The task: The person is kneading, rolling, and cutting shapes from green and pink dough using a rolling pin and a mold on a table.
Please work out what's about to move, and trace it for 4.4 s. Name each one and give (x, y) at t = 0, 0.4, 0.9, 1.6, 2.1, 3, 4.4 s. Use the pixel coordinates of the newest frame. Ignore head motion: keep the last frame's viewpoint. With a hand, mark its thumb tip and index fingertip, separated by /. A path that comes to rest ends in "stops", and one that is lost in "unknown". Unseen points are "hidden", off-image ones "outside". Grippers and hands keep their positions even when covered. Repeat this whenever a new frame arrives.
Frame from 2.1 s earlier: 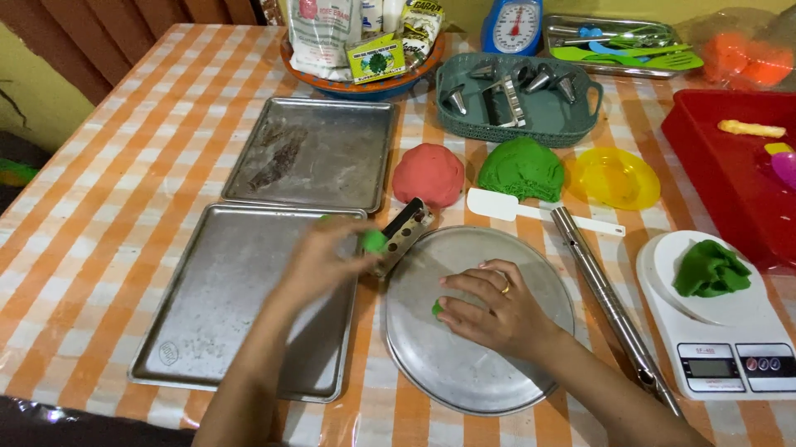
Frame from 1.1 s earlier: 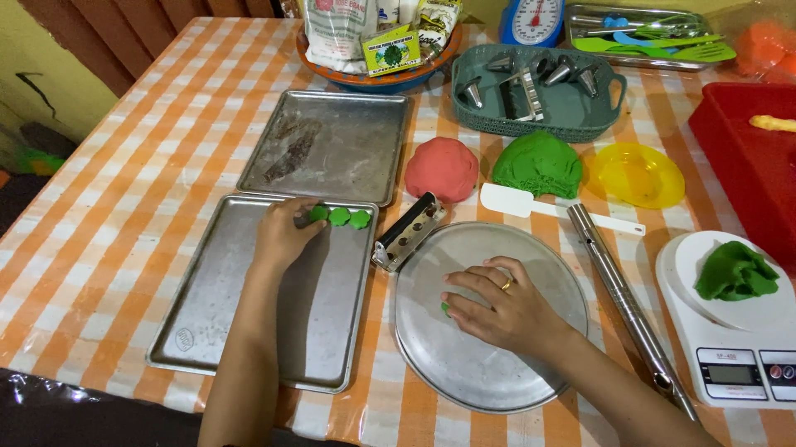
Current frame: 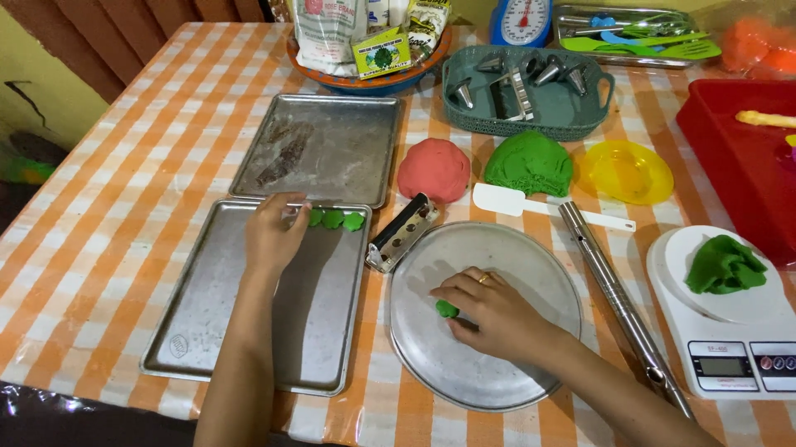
green flower-shaped dough cutout: (446, 308) (448, 305) (450, 305) (449, 305) (430, 297) (291, 214) (292, 214)
left hand: (308, 207)/(304, 199) (306, 204)/(305, 197) (304, 203)/(304, 198) (406, 273)/(412, 247) (423, 309)/(444, 285) (286, 214)/(285, 210) (297, 219)/(288, 208)
right hand: (450, 319)/(435, 297) (451, 317)/(435, 285) (452, 321)/(436, 289) (452, 314)/(445, 296) (435, 332)/(429, 328) (436, 322)/(431, 322) (437, 320)/(433, 321)

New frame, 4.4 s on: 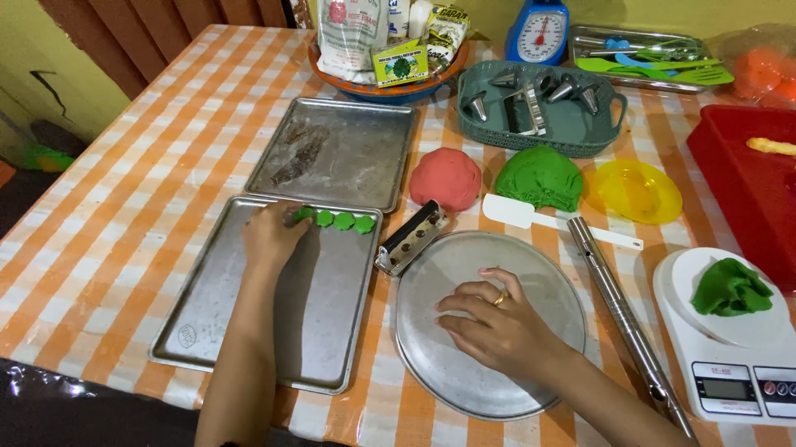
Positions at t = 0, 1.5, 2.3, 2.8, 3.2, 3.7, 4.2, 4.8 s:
green flower-shaped dough cutout: (305, 214) (321, 218) stops
crumpled green dough lump: (731, 288) (731, 288) (743, 279) outside outside outside (747, 436) outside
steel rolling pin: (629, 327) (629, 327) (629, 327) (629, 327) (629, 327) (629, 327) (629, 327) (661, 351)
white digital kitchen scale: (733, 334) (733, 334) (733, 334) (733, 334) (733, 334) (744, 343) (786, 340) (786, 340)
left hand: (310, 219)/(301, 207) (308, 199)/(313, 194) (305, 202)/(311, 199) (303, 200)/(310, 199) (300, 201)/(306, 199) (296, 201)/(305, 200) (301, 200)/(308, 199) (304, 202)/(311, 200)
right hand: (443, 324)/(440, 325) (604, 313)/(621, 313) (730, 265)/(740, 289) outside (784, 430)/(768, 395) outside (693, 422)/(693, 427) outside/(733, 440)

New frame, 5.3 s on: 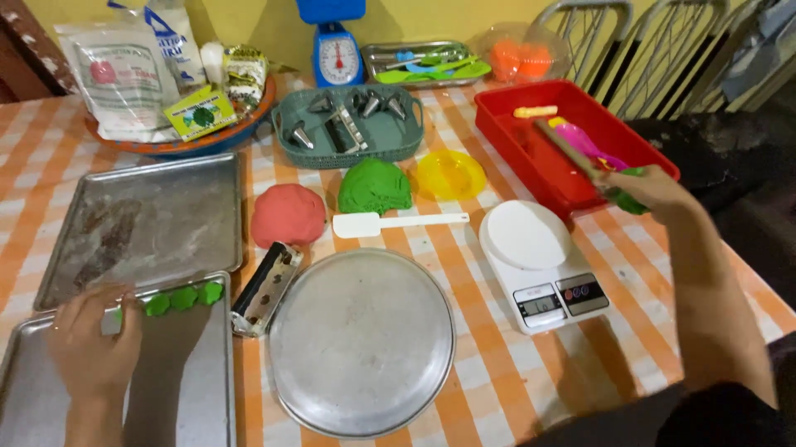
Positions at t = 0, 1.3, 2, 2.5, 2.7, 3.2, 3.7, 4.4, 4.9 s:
crumpled green dough lump: (631, 190) (715, 248) (547, 218) (528, 229) stops
red plastic tray: (568, 145) (616, 198) (624, 199) stops
white spatula: (393, 222) (393, 222) (393, 222) (393, 222) (393, 222) (393, 222) (393, 222) (384, 234) (364, 335)
left hand: (123, 297)/(130, 291) (120, 299)/(130, 288) (124, 298)/(131, 290) (121, 294)/(133, 290) (121, 292)/(131, 292) (122, 293)/(129, 289) (115, 289)/(122, 290) (127, 291)/(128, 286) (315, 343)/(311, 349)
right hand: (595, 182)/(602, 194) (678, 258)/(676, 255) (526, 204)/(528, 209) (505, 226)/(508, 223) (516, 215)/(516, 212) (572, 215)/(537, 220) (536, 203)/(529, 219) (389, 243)/(374, 232) (380, 344)/(367, 338)

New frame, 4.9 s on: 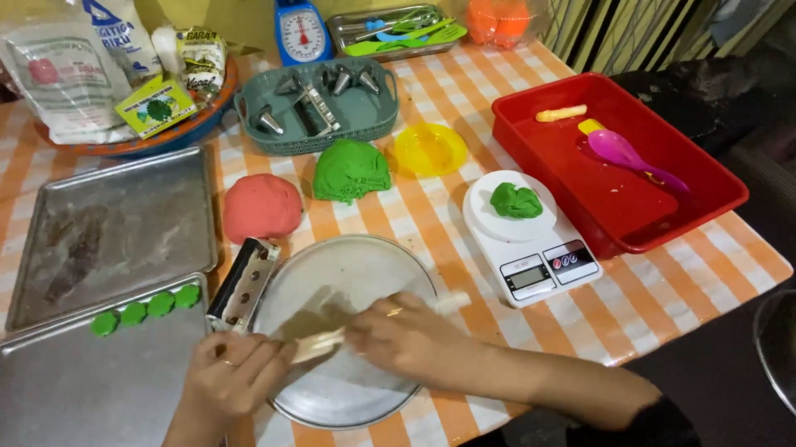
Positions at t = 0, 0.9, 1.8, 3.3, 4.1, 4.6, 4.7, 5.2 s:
crumpled green dough lump: (515, 201) (515, 201) (564, 204) hidden (500, 195) stops
white spatula: (346, 333) (298, 283) (295, 280) (413, 135) (352, 115) (357, 127) (366, 130) (382, 143)
left hand: (296, 346)/(292, 352) (240, 323)/(215, 341) (242, 320)/(221, 333) (326, 220)/(322, 211) (338, 191)/(323, 181) (326, 205)/(320, 186) stops
right hand: (362, 340)/(349, 335) (551, 252)/(563, 218) (573, 190)/(562, 197) (357, 159)/(375, 158) (327, 143)/(337, 156) (331, 156)/(334, 169) (336, 158)/(340, 171) (345, 170)/(350, 184)

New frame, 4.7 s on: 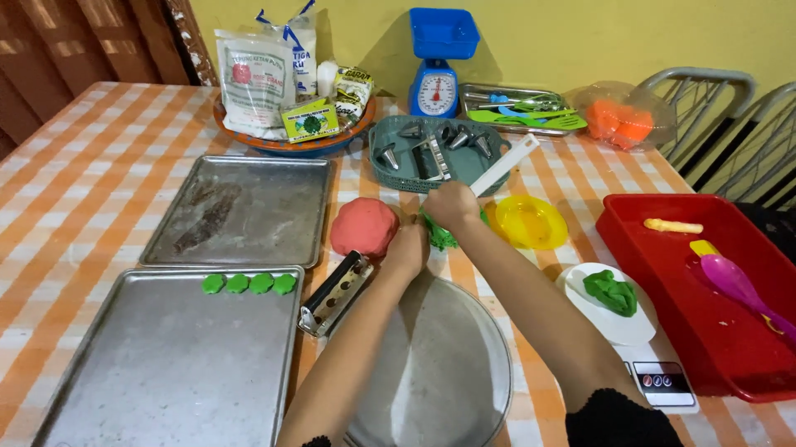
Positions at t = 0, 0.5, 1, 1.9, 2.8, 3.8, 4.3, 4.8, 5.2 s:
white spatula: (480, 185) (492, 200) (535, 219) (539, 185) (475, 189) (519, 201) (479, 194) (519, 206) (446, 259)
green dough chunk: hidden hidden hidden hidden hidden (428, 243) (426, 244) (406, 202) (382, 192)
large green dough mound: (450, 225) (449, 214) (459, 208) (456, 213) (484, 215) (477, 208) stops
left hand: (419, 238)/(419, 218) (421, 243)/(421, 222) (451, 236)/(426, 201) (431, 244)/(423, 224) (421, 247)/(419, 240) (419, 256)/(417, 239) (410, 258)/(415, 241) (425, 212)/(404, 189) (376, 173)/(374, 149)
right hand: (443, 201)/(442, 214) (449, 214)/(448, 228) (465, 231)/(478, 240) (479, 208)/(481, 221) (430, 208)/(435, 223) (454, 212)/(459, 224) (430, 213)/(434, 223) (452, 220)/(452, 219) (397, 240)/(409, 251)

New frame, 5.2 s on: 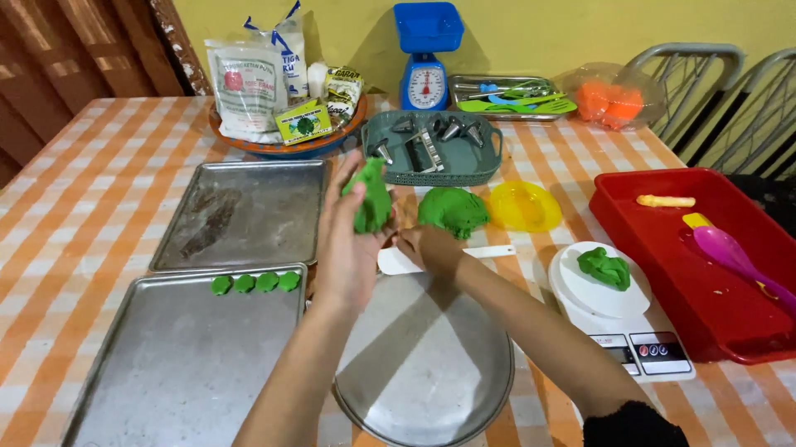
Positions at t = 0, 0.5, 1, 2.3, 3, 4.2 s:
crumpled green dough lump: (604, 268) (581, 254) (566, 254) (493, 285) (421, 259) (460, 257)
green dough chunk: (369, 197) (387, 239) (408, 287) hidden hidden hidden
left hand: (361, 182)/(360, 156) (355, 204)/(396, 200) (383, 234)/(404, 274) (507, 331)/(463, 255) (378, 220)/(405, 242) (450, 241)/(443, 274)
right hand: (393, 240)/(406, 250) (552, 240)/(580, 223) (542, 218)/(556, 259) (534, 219)/(502, 261) (448, 267)/(429, 233) (509, 212)/(463, 241)

